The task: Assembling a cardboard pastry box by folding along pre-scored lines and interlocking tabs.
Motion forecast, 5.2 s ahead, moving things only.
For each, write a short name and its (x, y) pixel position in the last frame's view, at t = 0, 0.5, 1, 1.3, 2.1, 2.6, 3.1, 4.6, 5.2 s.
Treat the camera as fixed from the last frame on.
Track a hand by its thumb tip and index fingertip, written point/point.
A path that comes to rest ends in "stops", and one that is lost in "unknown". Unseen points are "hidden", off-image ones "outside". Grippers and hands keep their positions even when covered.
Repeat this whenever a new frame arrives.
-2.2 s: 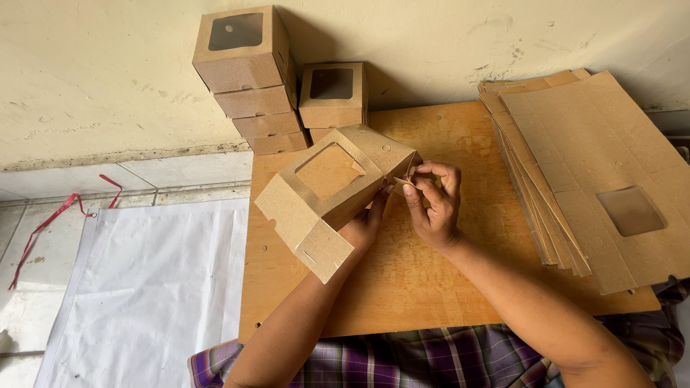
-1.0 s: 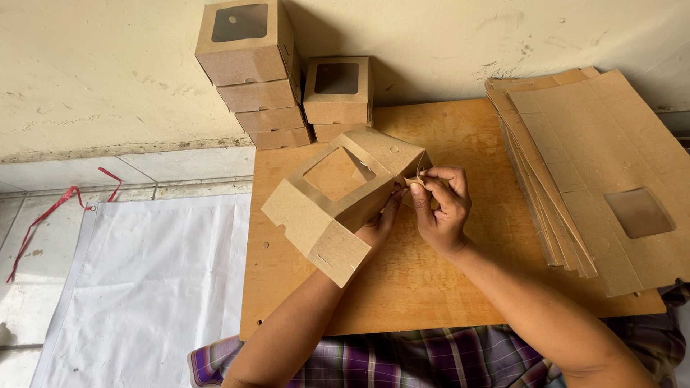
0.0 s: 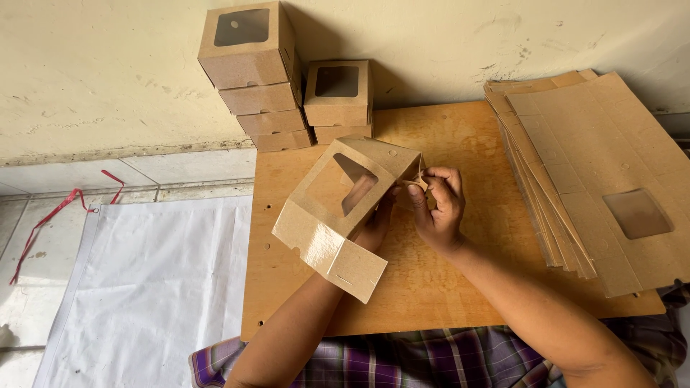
brown cardboard window box: (344, 199) (357, 215) (349, 208) (349, 211) (353, 215) (353, 215) (344, 207) stops
left hand: (404, 178)/(396, 191) (387, 187)/(384, 192) (379, 183)/(385, 189) (378, 184)/(382, 192) (394, 198)/(384, 203) (380, 191)/(378, 194) (370, 183)/(375, 188) (375, 180)/(370, 192) (386, 178)/(387, 189)

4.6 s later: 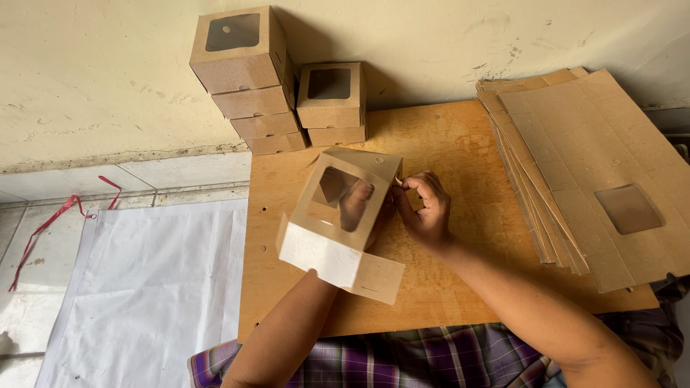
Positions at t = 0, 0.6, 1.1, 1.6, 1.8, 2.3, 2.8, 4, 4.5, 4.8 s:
brown cardboard window box: (342, 211) (338, 209) (335, 207) (339, 210) (336, 208) (332, 201) (334, 180) (349, 175) (365, 170) (365, 165)
left hand: (369, 182)/(365, 194) (379, 180)/(381, 190) (375, 177)/(375, 181) (365, 190)/(363, 188) (362, 175)/(364, 182) (412, 198)/(403, 206) (391, 186)/(392, 193) (385, 195)/(378, 186) (384, 203)/(383, 184) (376, 205)/(377, 185)
right hand: (397, 184)/(400, 189) (394, 186)/(398, 190) (393, 186)/(396, 192) (389, 186)/(393, 192) (389, 187)/(391, 190) (385, 189)/(389, 194) (387, 186)/(399, 198) (399, 182)/(403, 158) (414, 169)/(403, 153) (380, 186)/(400, 150)

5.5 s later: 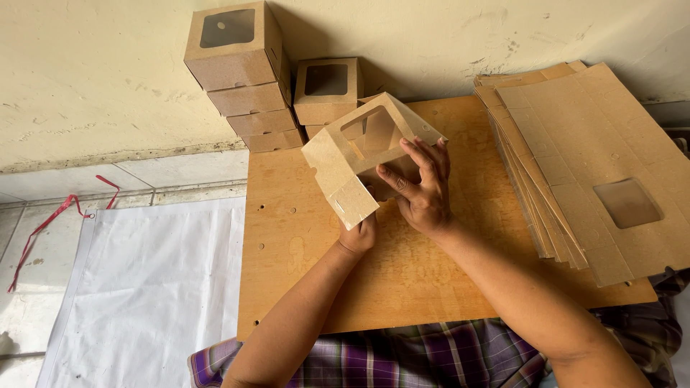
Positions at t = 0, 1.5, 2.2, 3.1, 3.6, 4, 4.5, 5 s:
brown cardboard window box: (371, 153) (390, 136) stops
left hand: (371, 202)/(378, 186) (375, 174)/(375, 181) (375, 181)/(381, 174) (382, 184)/(383, 194) (385, 188)/(384, 195) (381, 182)/(375, 191) (383, 186)/(374, 196) (386, 189)/(376, 200)
right hand: (386, 183)/(378, 170) (411, 179)/(403, 159) (389, 200)/(389, 179) (395, 194)/(394, 184) stops

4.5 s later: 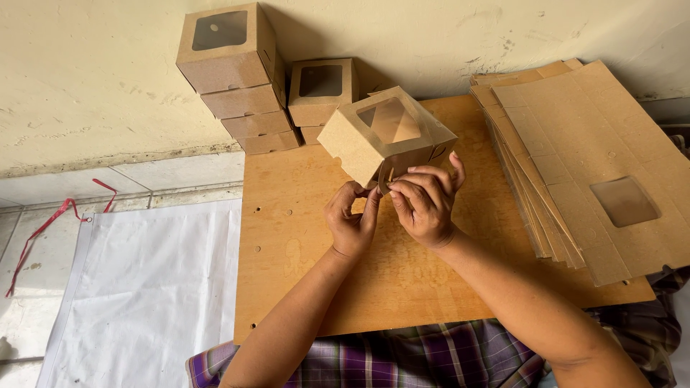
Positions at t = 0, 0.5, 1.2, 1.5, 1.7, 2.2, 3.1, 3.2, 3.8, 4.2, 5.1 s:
brown cardboard window box: (385, 136) (385, 137) (360, 157) (363, 157) (363, 156) (368, 146) (366, 145) (366, 144) (365, 148) (357, 150) (406, 155)
left hand: (379, 187)/(370, 197) (382, 190)/(372, 202) (380, 202)/(382, 204) (381, 204)/(383, 199) (379, 203)/(382, 196) (371, 189)/(364, 191) (361, 178)/(355, 173) (359, 175)/(354, 173) (354, 174)/(363, 178) (348, 174)/(358, 174) (321, 184)/(310, 150)
right hand: (391, 191)/(390, 187) (390, 191)/(390, 185) (402, 206)/(407, 204) (395, 209)/(400, 206) (388, 207)/(393, 206) (378, 196)/(380, 190) (374, 184)/(373, 179) (373, 185)/(373, 179) (368, 186)/(373, 184) (362, 194)/(382, 172) (465, 142)/(459, 126)

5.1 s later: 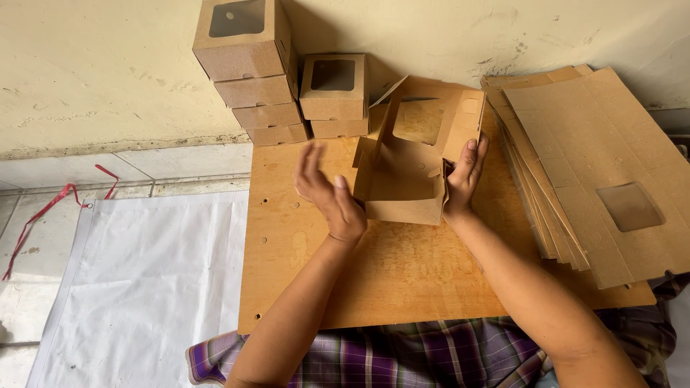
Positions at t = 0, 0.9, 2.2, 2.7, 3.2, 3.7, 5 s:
brown cardboard window box: (416, 153) (381, 156) (420, 176) (421, 162) (411, 153) (402, 144) (415, 123)
left hand: (334, 178)/(324, 143) (357, 174)/(349, 157) (383, 191)/(398, 159) (402, 213)/(425, 181) (365, 185)/(350, 171) (368, 182)/(352, 162) (387, 171)/(386, 171)
right hand: (476, 142)/(472, 126) (458, 166)/(447, 123) (447, 143)/(445, 152) (451, 136)/(449, 146) (533, 116)/(505, 96) (386, 173)/(383, 152) (417, 166)/(413, 160)

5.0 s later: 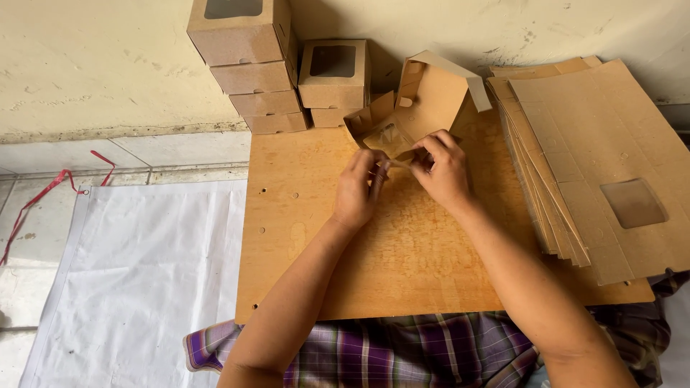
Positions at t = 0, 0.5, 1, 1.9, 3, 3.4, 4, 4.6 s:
brown cardboard window box: (417, 113) (412, 118) (405, 117) (404, 112) (409, 111) (420, 118) (429, 117) (447, 124)
left hand: (388, 162)/(387, 162) (366, 149)/(355, 155) (356, 148)/(351, 153) (385, 166)/(388, 160) (383, 168)/(384, 165) (385, 175)/(389, 167) (378, 175)/(387, 158) (376, 164)/(384, 148)
right hand: (418, 157)/(414, 151) (398, 163)/(408, 159) (399, 171)/(415, 170) (402, 170)/(407, 173) (396, 165)/(403, 178) (392, 174)/(397, 182) (391, 168)/(393, 174) (398, 169)/(400, 170)

